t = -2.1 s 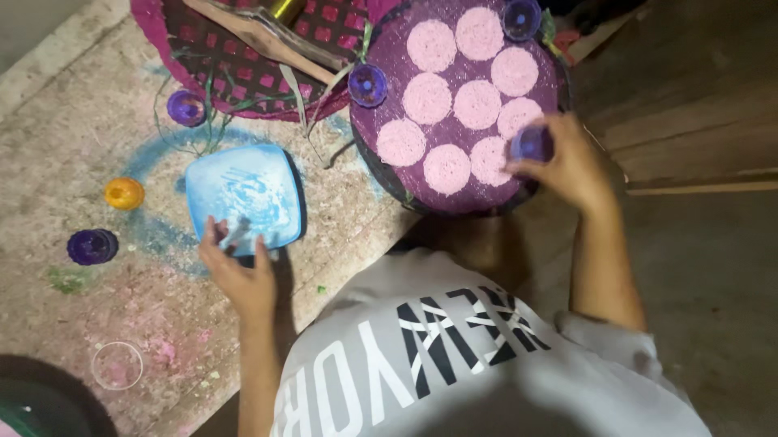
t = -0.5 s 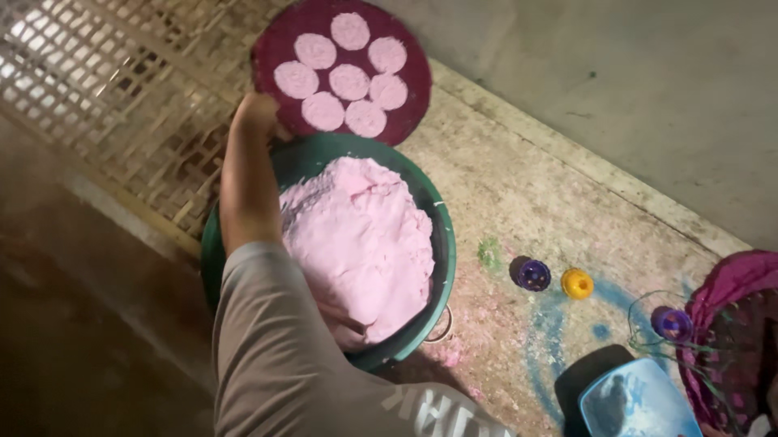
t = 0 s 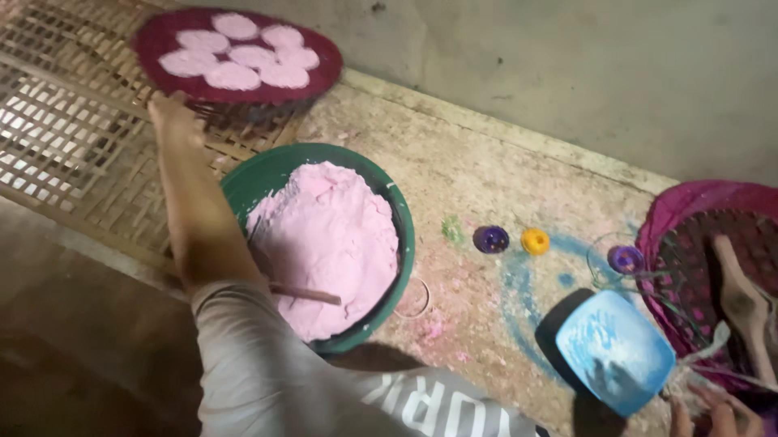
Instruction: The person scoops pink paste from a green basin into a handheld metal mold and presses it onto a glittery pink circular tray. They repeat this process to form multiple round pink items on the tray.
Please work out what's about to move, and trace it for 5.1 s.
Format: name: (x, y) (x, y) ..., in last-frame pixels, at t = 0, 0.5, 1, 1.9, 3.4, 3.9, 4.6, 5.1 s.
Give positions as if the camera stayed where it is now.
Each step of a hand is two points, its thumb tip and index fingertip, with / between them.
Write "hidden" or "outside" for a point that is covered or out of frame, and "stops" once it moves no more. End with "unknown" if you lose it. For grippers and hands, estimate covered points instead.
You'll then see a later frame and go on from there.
maroon mesh tray with eight pink rounds: (237, 56) (515, 106) outside outside stops
small dark purple cup: (491, 239) (491, 239) (491, 239) (491, 239) outside outside outside outside
small violet cup: (625, 259) (625, 259) (625, 259) (625, 259) outside outside stops
left hand: (187, 87)/(179, 81) (425, 157)/(443, 121) (745, 408)/(745, 380) (710, 433)/(717, 417) (657, 392)/(686, 339) (641, 405)/(663, 366) (658, 420)/(676, 386) (672, 305)/(674, 281)
right hand: (672, 388)/(691, 381) outside outside outside outside outside outside outside

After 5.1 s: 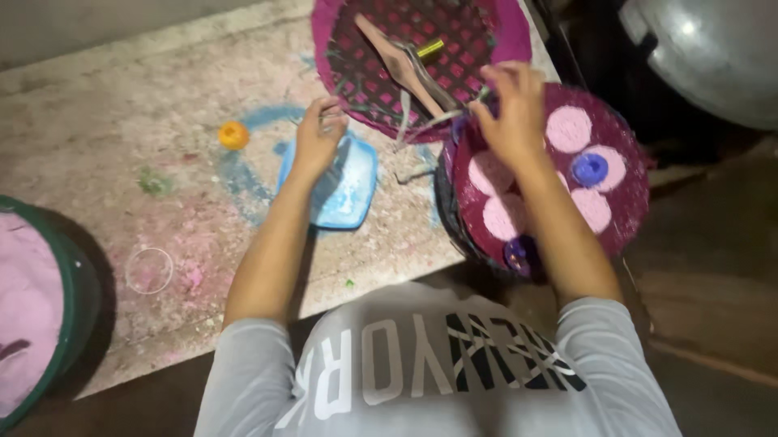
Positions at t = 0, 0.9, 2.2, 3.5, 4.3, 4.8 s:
dark woven lattice tray: (413, 58) outside (276, 199) (310, 189) (245, 170) (290, 175)
wooden press handle with white plunger: (399, 64) outside (361, 241) (152, 202) (169, 213) (169, 213)
press mold with brass barrel: (419, 57) outside (333, 239) (163, 209) (182, 224) (182, 224)
left hand: (347, 120)/(336, 99) (196, 46)/(164, 29) (170, 229)/(177, 230) (180, 204)/(177, 207) (149, 252)/(140, 221) (222, 235)/(203, 210)
right hand: (473, 112)/(485, 77) (471, 53)/(495, 7) (372, 288)/(370, 253) (377, 199)/(371, 191) (335, 208)/(328, 188) (302, 224)/(309, 196)

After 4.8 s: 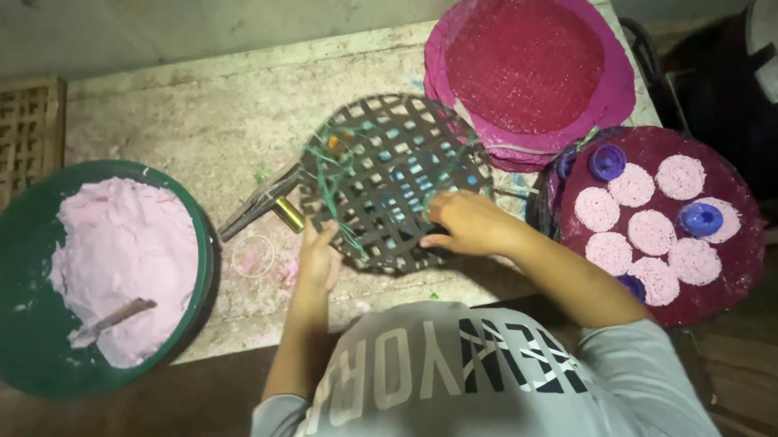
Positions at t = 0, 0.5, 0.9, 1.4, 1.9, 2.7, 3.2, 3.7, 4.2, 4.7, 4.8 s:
small blue-purple cup: (700, 220) (700, 220) (700, 220) (700, 220) (700, 220) (700, 220) (700, 220) (700, 220) (700, 219) (748, 217) outside
dark woven lattice tray: (396, 182) (414, 200) (419, 189) (412, 191) (414, 189) (384, 261) hidden hidden hidden hidden hidden
glittery dark pink mesh sheet: (525, 63) (523, 76) (528, 63) (586, 56) (563, 86) (396, 172) (404, 186) (389, 200) (384, 191) stops
left hand: (334, 227)/(318, 200) (355, 232)/(346, 206) (389, 203)/(366, 180) (494, 134)/(477, 121) (388, 172)/(383, 169) (321, 212)/(329, 209) (342, 217)/(350, 209) (327, 229)/(335, 218) (323, 224)/(304, 208) (343, 227)/(324, 212) (349, 228)/(332, 213)
right hand: (427, 229)/(436, 204) (509, 137)/(511, 132) (531, 102)/(543, 95) (631, 43)/(648, 48) (582, 31)/(581, 16) (410, 251)/(402, 241) (493, 219)/(490, 206) (486, 222)/(481, 218) (684, 229)/(719, 209) (721, 227)/(764, 198) (765, 233)/outside

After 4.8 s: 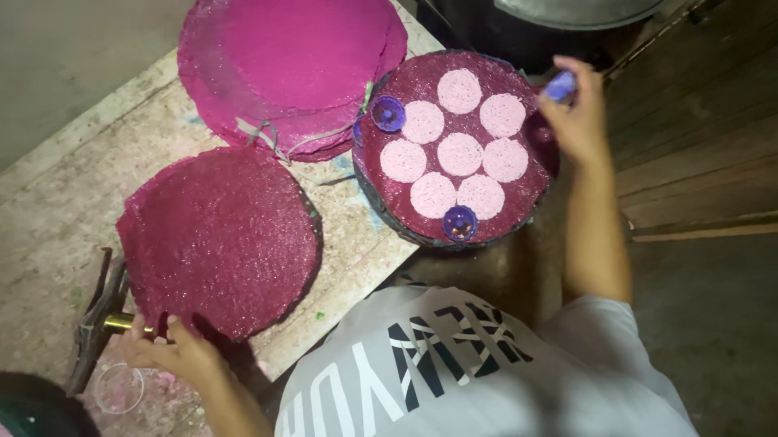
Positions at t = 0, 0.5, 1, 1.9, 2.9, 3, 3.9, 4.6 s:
small blue-purple cup: (560, 86) (540, 118) (396, 182) hidden hidden hidden hidden hidden
wooden press handle with white plunger: (90, 318) (90, 318) (90, 318) outside outside outside outside outside
press mold with brass barrel: (109, 320) (109, 320) (109, 320) outside outside outside outside outside
thin white ring: (119, 388) hidden hidden (153, 320) (141, 258) stops
left hand: (175, 319)/(142, 319) (198, 307)/(163, 304) (125, 400)/(78, 413) (80, 415)/(46, 404) outside outside outside outside
right hand: (536, 106)/(557, 70) (521, 136)/(551, 115) (231, 289)/(218, 274) (8, 270)/outside outside outside outside outside

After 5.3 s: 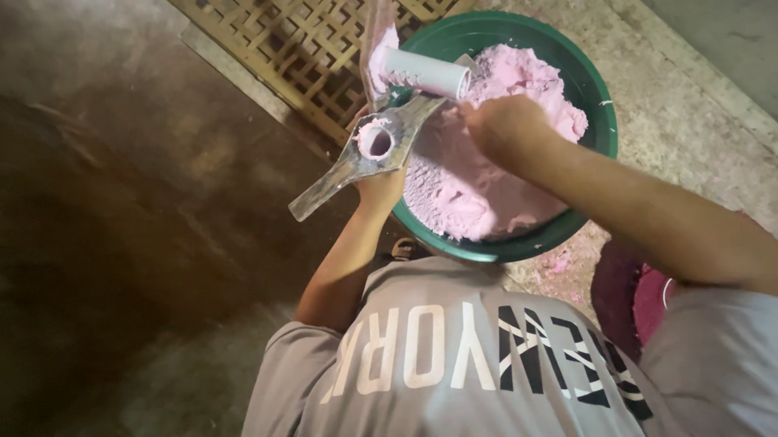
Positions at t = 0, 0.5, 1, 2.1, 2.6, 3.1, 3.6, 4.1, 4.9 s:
wooden press handle with white plunger: (381, 61) (390, 38) (513, 121) (521, 125) (473, 57) (475, 2) outside outside outside
press mold with brass barrel: (376, 143) (381, 122) (445, 185) (434, 181) (414, 141) (441, 113) (395, 42) (628, 319) outside
wooden spatula: (459, 112) (488, 193) (549, 169) (534, 200) (543, 149) (526, 148) (459, 179) (425, 248) (425, 248)
left hand: (408, 134)/(391, 111) (414, 115)/(391, 89) (473, 183)/(475, 134) (465, 188)/(468, 160) (468, 149)/(459, 110) (469, 121)/(455, 74) (431, 73)/(426, 60) (640, 353)/(655, 332) outside
right hand: (482, 125)/(472, 114) (496, 210)/(474, 195) (573, 181)/(555, 161) (606, 235)/(598, 218) (588, 203)/(579, 171) (527, 192)/(524, 161) (490, 216)/(480, 183) outside outside

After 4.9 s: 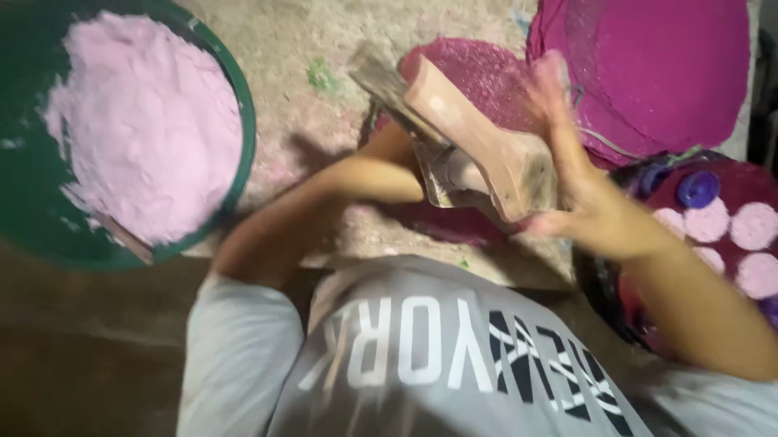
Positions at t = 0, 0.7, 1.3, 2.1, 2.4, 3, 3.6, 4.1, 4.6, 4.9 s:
wooden press handle with white plunger: (498, 158) (533, 128) (480, 127) (483, 125) (478, 113) (494, 115) (613, 133) (627, 164) (639, 173) (654, 174)
press mold with brass barrel: (438, 164) (483, 156) (447, 147) (451, 145) (443, 130) (457, 122) (557, 125) (576, 147) (586, 155) (602, 155)
thin white ring: (336, 137) (336, 137) (336, 137) (336, 137) (336, 137) (336, 137) (436, 138) (435, 145) (435, 143) (452, 88)
left hand: (454, 205)/(486, 137) (422, 62)/(436, 40) (378, 52)/(394, 60) (391, 44)/(406, 52) (389, 27)/(405, 34) (412, 86)/(433, 90) (443, 179)/(419, 108) (443, 179)/(422, 114) (445, 172)/(427, 98) (425, 78)/(397, 40)
right hand: (531, 223)/(525, 140) (569, 161)/(541, 197) (514, 144)/(516, 199) (515, 143)/(515, 189) (509, 135)/(507, 174) (524, 142)/(501, 149) (594, 193)/(548, 157) (606, 218)/(575, 172) (615, 224)/(586, 175) (618, 232)/(584, 188)

